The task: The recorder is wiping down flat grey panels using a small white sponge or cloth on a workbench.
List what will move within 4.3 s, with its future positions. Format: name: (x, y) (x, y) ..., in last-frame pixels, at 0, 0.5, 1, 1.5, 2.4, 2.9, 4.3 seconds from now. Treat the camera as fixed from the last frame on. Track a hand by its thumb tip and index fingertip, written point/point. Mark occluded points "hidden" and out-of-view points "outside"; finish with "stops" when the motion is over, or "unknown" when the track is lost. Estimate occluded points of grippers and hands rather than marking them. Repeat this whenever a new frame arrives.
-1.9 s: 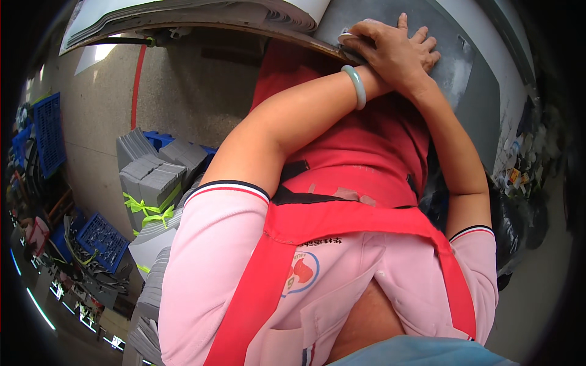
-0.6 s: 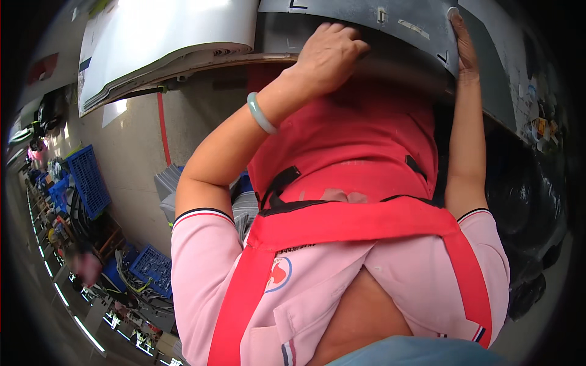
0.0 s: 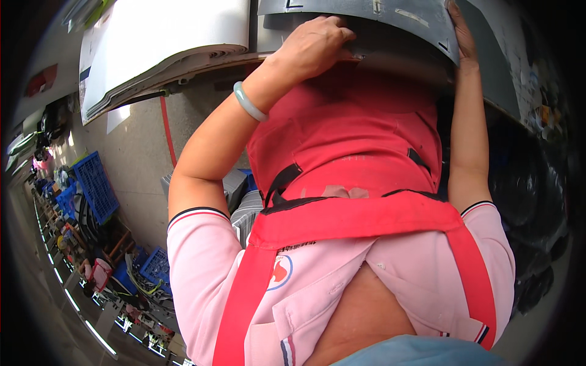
dark grey slotted template panel: (371, 7) (373, 9) (373, 10) (369, 9) (404, 3) (401, 11) (358, 29)
small white chalk disc: (449, 3) hidden hidden hidden (483, 45) (483, 45) hidden
large grey sheet with white backing: (165, 27) (165, 27) (165, 27) (165, 27) (165, 27) (179, 18) (482, 59)
left hand: (340, 46)/(350, 37) (351, 49)/(349, 38) (344, 48)/(344, 43) (313, 40)/(330, 22) unknown
right hand: (452, 3)/outside (449, 5)/outside (455, 4)/outside (443, 3)/outside (483, 44)/(463, 29) (483, 46)/(465, 35) (432, 11)/(436, 17)

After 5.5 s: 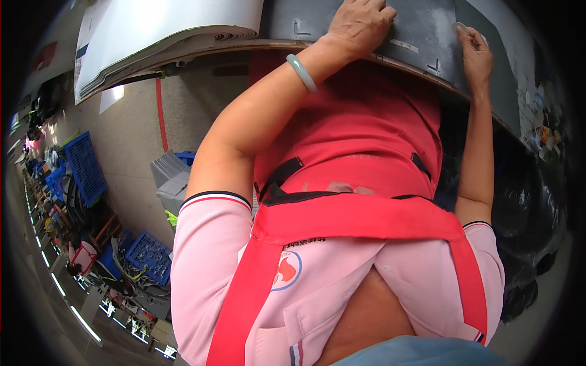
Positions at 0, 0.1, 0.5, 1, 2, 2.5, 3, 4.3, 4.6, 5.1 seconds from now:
small white chalk disc: (460, 26) (450, 43) (432, 63) (442, 63) outside outside outside (313, 0) (313, 27) (309, 24)
left hand: (388, 18)/(385, 17) (386, 20)/(387, 15) (388, 19)/(391, 7) (388, 17)/(392, 6) (384, 26)/(391, 11) unknown
right hand: (457, 28)/(459, 26) (449, 43)/(447, 42) (434, 66)/(434, 61) (442, 58)/(445, 54) outside outside outside outside (305, 17)/(310, 17) (308, 20)/(310, 11)

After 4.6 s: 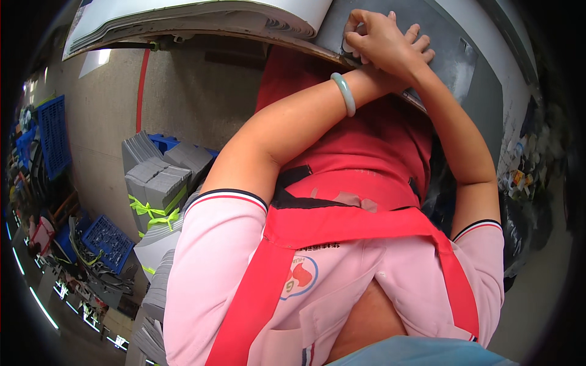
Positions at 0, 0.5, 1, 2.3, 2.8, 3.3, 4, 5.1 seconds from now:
dark grey slotted template panel: (412, 26) (412, 26) (412, 26) (429, 49) (424, 49) (418, 49) (416, 42) (457, 51)
small white chalk disc: (349, 46) (347, 41) (391, 33) (484, 72) (484, 76) hidden hidden (494, 122)
large grey sheet with white backing: (197, 5) (197, 5) (197, 5) (197, 5) (197, 5) (197, 5) (197, 5) outside
left hand: (419, 69)/(429, 50) (418, 68)/(428, 49) (422, 66)/(433, 50) (387, 78)/(391, 68) (378, 74)/(380, 66) (375, 70)/(378, 67) (392, 71)/(412, 72) unknown
right hand: (345, 34)/(348, 35) (348, 38)/(351, 29) (387, 36)/(387, 28) (487, 74)/(477, 60) (488, 76)/(473, 60) (485, 76)/(473, 60) (486, 74)/(474, 59) (494, 124)/(484, 103)

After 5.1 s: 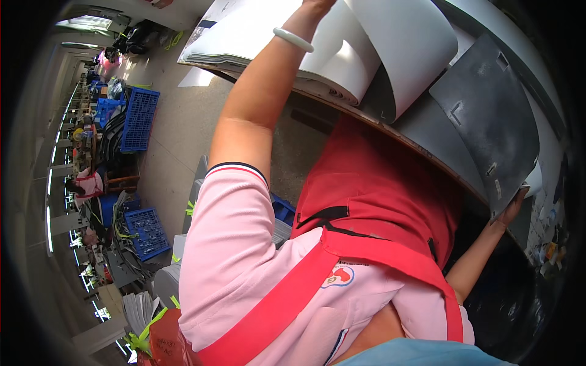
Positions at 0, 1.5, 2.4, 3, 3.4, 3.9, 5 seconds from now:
dark grey slotted template panel: (490, 119) (430, 130) (432, 132) (409, 113) stops
small white chalk disc: (526, 187) (490, 141) (491, 141) (492, 141) (478, 152) (469, 170) (487, 100)
large grey sheet with white backing: (403, 46) (494, 185) stops
left hand: outside (385, 124)/(386, 115) (386, 124)/(383, 120) (449, 142)/(448, 136) (448, 135)/(454, 126) (451, 135)/(458, 127) (446, 138)/(457, 131)
right hand: (525, 188)/(517, 169) (492, 137)/(491, 143) (490, 137)/(489, 144) (490, 139)/(490, 141) (482, 157)/(481, 153) (470, 172)/(473, 168) (486, 101)/(488, 103)

